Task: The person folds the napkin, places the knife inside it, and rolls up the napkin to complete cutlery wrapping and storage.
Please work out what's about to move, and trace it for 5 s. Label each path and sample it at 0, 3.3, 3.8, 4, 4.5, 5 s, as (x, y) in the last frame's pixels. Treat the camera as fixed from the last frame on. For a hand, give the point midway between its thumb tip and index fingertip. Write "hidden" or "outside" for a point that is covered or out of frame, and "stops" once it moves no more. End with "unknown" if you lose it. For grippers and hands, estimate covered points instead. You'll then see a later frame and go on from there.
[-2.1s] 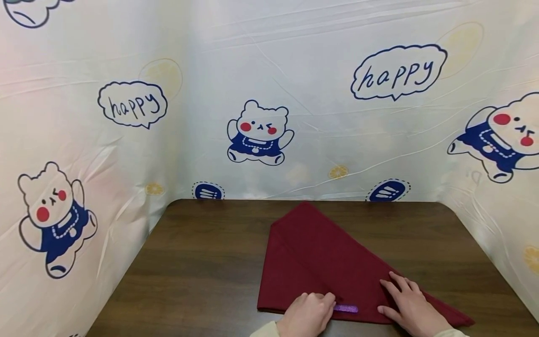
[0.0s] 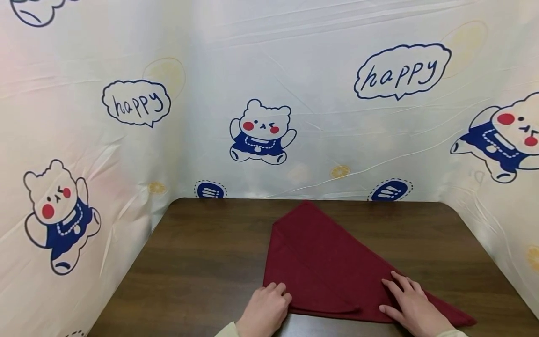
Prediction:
left hand: (276, 306) (264, 321) stops

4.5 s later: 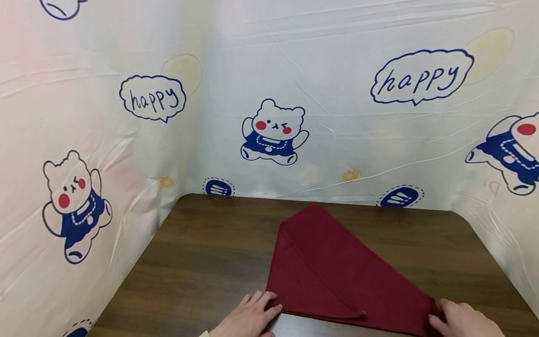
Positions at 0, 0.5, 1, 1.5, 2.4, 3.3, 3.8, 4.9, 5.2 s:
dark red cloth napkin: (334, 273) (333, 273) (332, 273) (330, 271) (325, 270) (322, 268) (319, 268) stops
right hand: (429, 323) (415, 313) (400, 295) (393, 284) (372, 268) (357, 266) (350, 266) (331, 265) (324, 267)

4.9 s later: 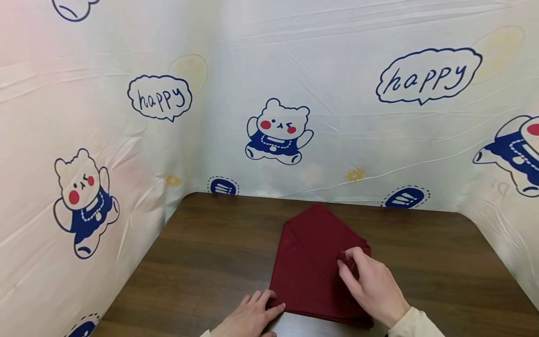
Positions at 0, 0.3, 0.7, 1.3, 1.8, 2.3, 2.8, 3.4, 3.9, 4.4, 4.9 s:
left hand: (273, 321) (274, 320) (275, 320) (271, 320) (270, 318) (270, 313) (272, 299) (271, 301) (266, 301) stops
right hand: (335, 265) (328, 266) (317, 271) (303, 278) (296, 283) (289, 294) (291, 305) (301, 311) (328, 308) (335, 307) (335, 307)

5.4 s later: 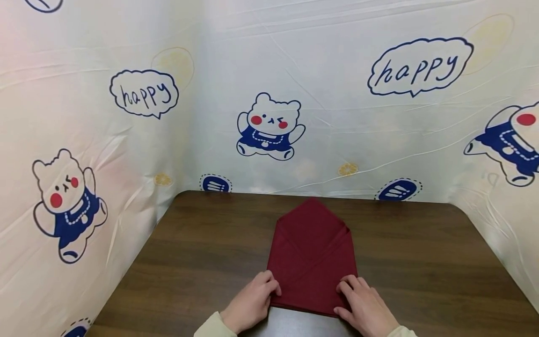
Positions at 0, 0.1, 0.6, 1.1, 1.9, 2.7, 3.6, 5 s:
left hand: (265, 297) (268, 298) (267, 309) (265, 309) (263, 303) (263, 297) (264, 290) (264, 285)
right hand: (329, 304) (329, 303) (332, 307) (335, 309) (338, 312) (342, 310) (345, 306) (342, 297)

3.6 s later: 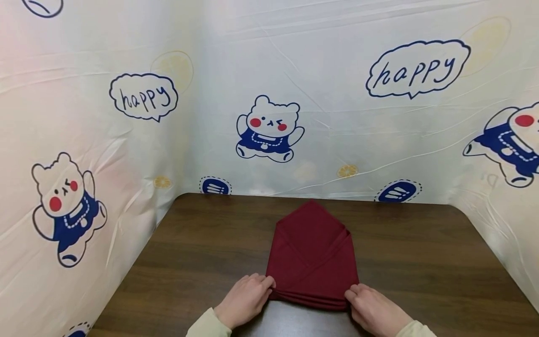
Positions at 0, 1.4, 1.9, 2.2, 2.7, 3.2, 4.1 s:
right hand: (345, 308) (342, 299) (344, 299) (344, 298) (346, 295) (346, 297) (347, 306)

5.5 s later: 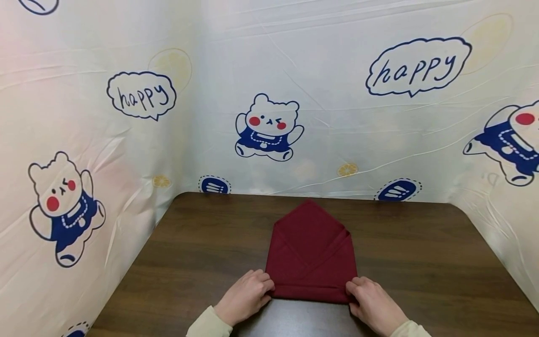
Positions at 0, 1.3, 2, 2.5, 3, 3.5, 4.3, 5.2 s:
left hand: (262, 298) (264, 289) (264, 286) (263, 283) (262, 280) (262, 278) stops
right hand: (347, 303) (344, 299) (341, 295) (342, 293) stops

